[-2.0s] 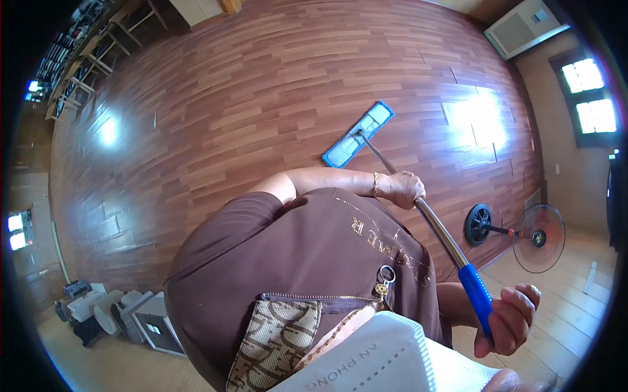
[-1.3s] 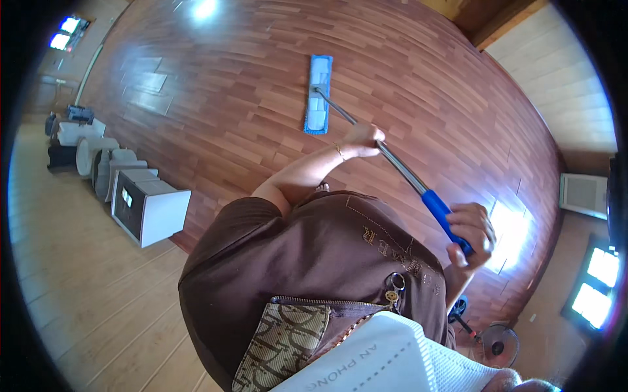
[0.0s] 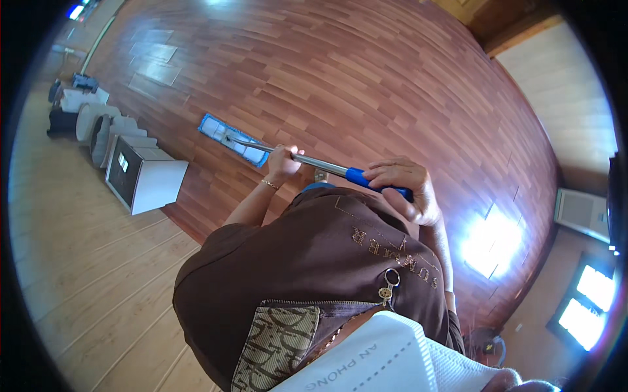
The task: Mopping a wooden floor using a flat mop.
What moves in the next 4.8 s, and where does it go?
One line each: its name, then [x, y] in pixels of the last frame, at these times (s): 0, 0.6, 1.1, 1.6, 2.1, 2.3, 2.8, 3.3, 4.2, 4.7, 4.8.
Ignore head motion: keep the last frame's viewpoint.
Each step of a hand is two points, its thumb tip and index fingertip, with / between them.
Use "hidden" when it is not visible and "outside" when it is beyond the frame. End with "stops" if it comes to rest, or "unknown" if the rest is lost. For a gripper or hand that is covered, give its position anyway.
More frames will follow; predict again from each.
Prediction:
blue flat mop with metal handle: [232, 140] [324, 97] [342, 141] [299, 148] [240, 218] [229, 231] [245, 262] [287, 295] [240, 247] [275, 238] [273, 247]
left hand: [302, 151]/[292, 158] [388, 166]/[374, 162] [419, 218]/[415, 213] [397, 191]/[391, 190] [324, 181]/[317, 187] [290, 189]/[290, 188] [290, 205]/[290, 206] [317, 229]/[315, 231] [283, 199]/[280, 206] [327, 221]/[306, 203] [316, 263]/[291, 230]
right hand: [386, 198]/[375, 184] [463, 278]/[466, 260] [503, 358]/[517, 338] [511, 343]/[514, 312] [430, 287]/[419, 254] [374, 251]/[373, 236] [373, 245]/[363, 236] [415, 262]/[393, 261] [350, 303]/[352, 291] [376, 324]/[361, 325] [336, 307]/[324, 304]

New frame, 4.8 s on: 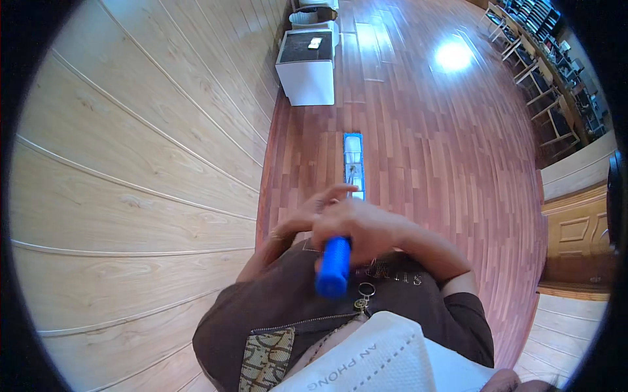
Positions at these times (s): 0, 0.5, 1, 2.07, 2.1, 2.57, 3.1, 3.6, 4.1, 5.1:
blue flat mop with metal handle: [353, 171] [354, 161] [379, 127] [402, 147] [402, 140] [372, 81] [378, 77] [427, 121] [474, 225] [434, 362]
left hand: [342, 228]/[356, 192] [269, 288]/[263, 272] [334, 209]/[328, 199] [314, 162]/[308, 154] [315, 160]/[309, 151] [336, 137]/[328, 129] [326, 121]/[322, 117] [353, 130]/[356, 126] [404, 156]/[410, 154] [495, 255]/[493, 254]
right hand: [326, 264]/[325, 248] [301, 211]/[302, 208] [345, 166]/[348, 162] [357, 164]/[365, 165] [356, 161]/[364, 161] [343, 130]/[343, 128] [344, 127]/[349, 121] [397, 152]/[403, 155] [424, 210]/[426, 212] [432, 285]/[433, 289]

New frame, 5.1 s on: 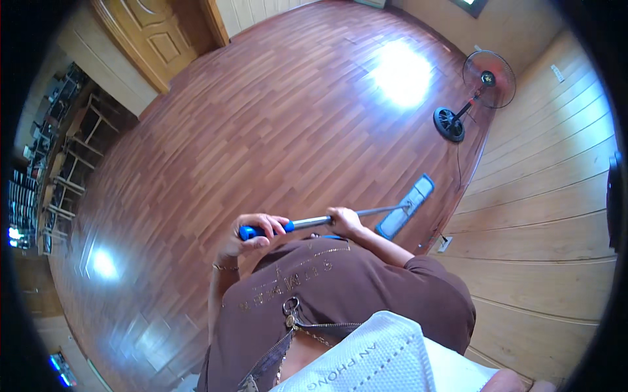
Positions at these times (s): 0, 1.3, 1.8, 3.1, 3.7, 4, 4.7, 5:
blue flat mop with metal handle: [406, 206] [351, 154] [353, 77] [208, 108] [197, 125] [164, 162] [156, 284] [167, 265]
left hand: [271, 244]/[271, 239] [244, 128]/[243, 123] [290, 104]/[288, 98] [273, 135]/[265, 130] [250, 142]/[247, 141] [211, 165]/[206, 169] [188, 250]/[185, 256] [203, 228]/[199, 233]
right hand: [328, 225]/[331, 220] [310, 147]/[316, 152] [319, 112]/[318, 110] [252, 113]/[249, 86] [230, 108]/[248, 104] [186, 151]/[193, 147] [153, 210]/[160, 215] [174, 174]/[180, 181]

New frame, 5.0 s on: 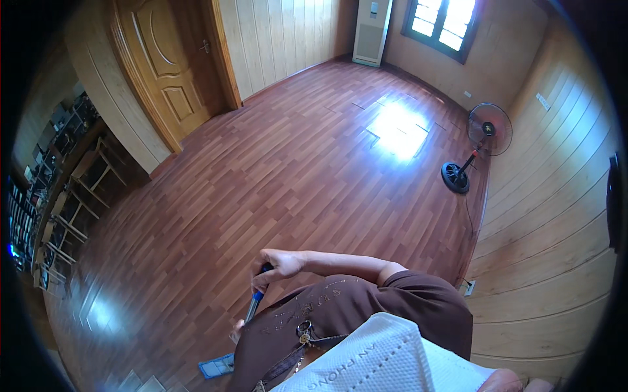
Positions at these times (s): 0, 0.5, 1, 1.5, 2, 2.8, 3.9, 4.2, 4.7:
blue flat mop with metal handle: [229, 365] [233, 259] [340, 183] [333, 163] [258, 161] [260, 391] [304, 379] [353, 330] [354, 300]
left hand: [248, 317]/[243, 322] [293, 255]/[286, 255] [371, 227]/[370, 221] [366, 210]/[365, 207] [302, 185]/[299, 190] [296, 355]/[294, 357] [369, 339]/[367, 341] [420, 323]/[416, 322] [423, 301]/[421, 299]
right hand: [256, 285]/[261, 290] [353, 228]/[353, 229] [419, 255]/[423, 237] [408, 222]/[418, 215] [340, 186]/[344, 187] [382, 390]/[382, 388] [485, 385]/[480, 374] [509, 389]/[506, 380] [499, 358]/[500, 356]

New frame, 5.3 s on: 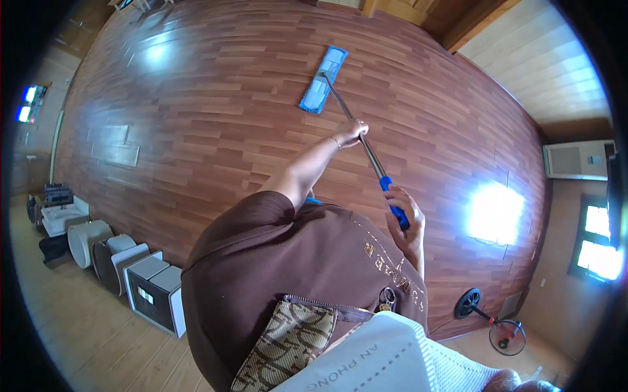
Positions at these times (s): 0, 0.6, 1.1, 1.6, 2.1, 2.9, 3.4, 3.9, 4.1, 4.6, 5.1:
blue flat mop with metal handle: [324, 77] [205, 122] [183, 196] [201, 235] [229, 162] [408, 139] [408, 135] [297, 36] [284, 36] [202, 78] [205, 110]
left hand: [361, 137]/[357, 136] [266, 145]/[261, 144] [236, 188]/[233, 191] [253, 213]/[253, 212] [297, 168]/[298, 167] [415, 205]/[418, 205] [421, 200]/[421, 199] [333, 81]/[327, 84] [299, 82]/[295, 85] [248, 117]/[243, 118] [267, 117]/[261, 124]
right hand: [386, 214]/[389, 203] [316, 193]/[312, 185] [299, 206]/[298, 202] [319, 195]/[315, 195] [411, 193]/[405, 192] [434, 338]/[453, 325] [449, 328]/[461, 317] [341, 139]/[347, 133] [312, 138]/[314, 129] [280, 155]/[270, 146] [307, 150]/[299, 148]

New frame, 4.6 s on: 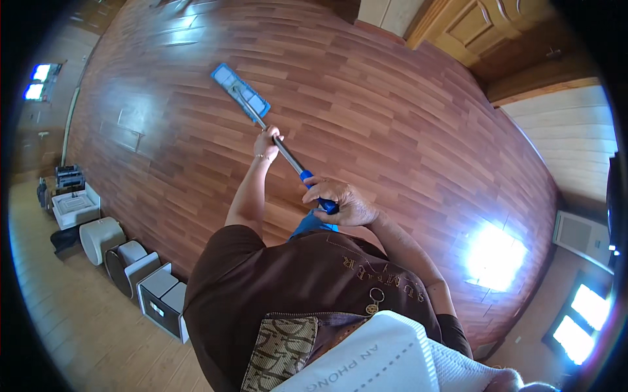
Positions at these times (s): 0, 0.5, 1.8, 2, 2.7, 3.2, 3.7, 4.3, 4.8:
blue flat mop with metal handle: [239, 91] [240, 138] [411, 165] [419, 152] [488, 176] [490, 244] [470, 262] [431, 199] [355, 190]
left hand: [280, 136]/[275, 137] [303, 146]/[294, 152] [364, 302]/[356, 300] [364, 281]/[359, 280] [395, 237]/[404, 231] [416, 253]/[428, 251] [399, 273]/[410, 264] [338, 338]/[329, 328] [322, 366]/[310, 360]
right hand: [317, 216]/[309, 205] [351, 231]/[345, 230] [342, 177]/[346, 174] [349, 164]/[353, 162] [421, 165]/[422, 163] [444, 218]/[445, 216] [419, 231]/[422, 232] [354, 199]/[357, 196] [303, 212]/[303, 208]

